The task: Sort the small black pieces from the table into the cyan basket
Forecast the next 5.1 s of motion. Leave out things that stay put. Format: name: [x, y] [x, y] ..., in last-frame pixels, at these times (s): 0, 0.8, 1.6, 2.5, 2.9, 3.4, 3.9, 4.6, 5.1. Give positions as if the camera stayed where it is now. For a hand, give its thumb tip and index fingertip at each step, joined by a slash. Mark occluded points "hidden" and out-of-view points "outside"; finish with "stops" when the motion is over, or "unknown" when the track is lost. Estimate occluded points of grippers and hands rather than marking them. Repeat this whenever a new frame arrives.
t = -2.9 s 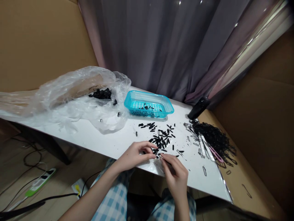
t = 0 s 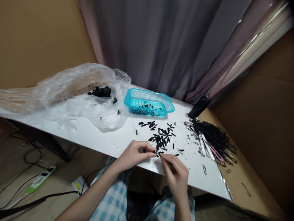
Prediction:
small black plastic piece: [156, 153] [157, 155] [157, 155] [156, 154] [156, 154] [156, 154] [155, 155] [155, 157] [154, 159]
left hand: [155, 154]/[155, 153] [155, 154]/[155, 154] [155, 155]/[156, 155] [156, 157]/[158, 150] [156, 157]/[158, 149] [156, 157]/[157, 151] [156, 159]/[157, 153] [156, 162]/[157, 155] [155, 163]/[157, 160]
right hand: [164, 160]/[159, 158] [163, 161]/[158, 158] [164, 160]/[159, 159] [164, 161]/[159, 158] [163, 161]/[159, 158] [163, 160]/[158, 158] [162, 161]/[157, 159] [162, 163]/[157, 158] [159, 165]/[155, 162]

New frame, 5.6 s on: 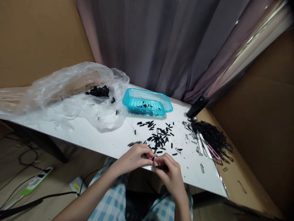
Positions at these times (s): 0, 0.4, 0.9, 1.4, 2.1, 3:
left hand: [154, 162]/[155, 162] [153, 161]/[156, 159] [154, 161]/[156, 155] [152, 161]/[156, 156] [154, 158]/[156, 153] [153, 149]/[155, 142]

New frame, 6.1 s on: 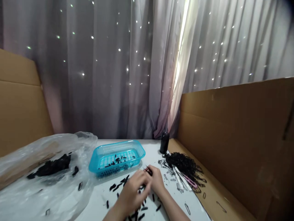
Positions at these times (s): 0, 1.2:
left hand: [149, 183]/[149, 186] [131, 176]/[129, 174]

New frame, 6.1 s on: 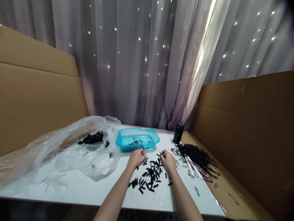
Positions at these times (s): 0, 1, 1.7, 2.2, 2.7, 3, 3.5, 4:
left hand: [146, 155]/[144, 153] [138, 153]/[139, 154] [134, 169]/[131, 169] [139, 167]/[139, 162] [147, 156]/[146, 154] [152, 160]/[149, 155] [149, 156]/[148, 153] [151, 157]/[149, 154]

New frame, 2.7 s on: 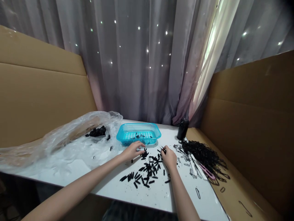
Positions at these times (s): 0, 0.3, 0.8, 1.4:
left hand: [145, 151]/[145, 149] [151, 156]/[149, 151] [149, 152]/[148, 148] [151, 152]/[150, 149]

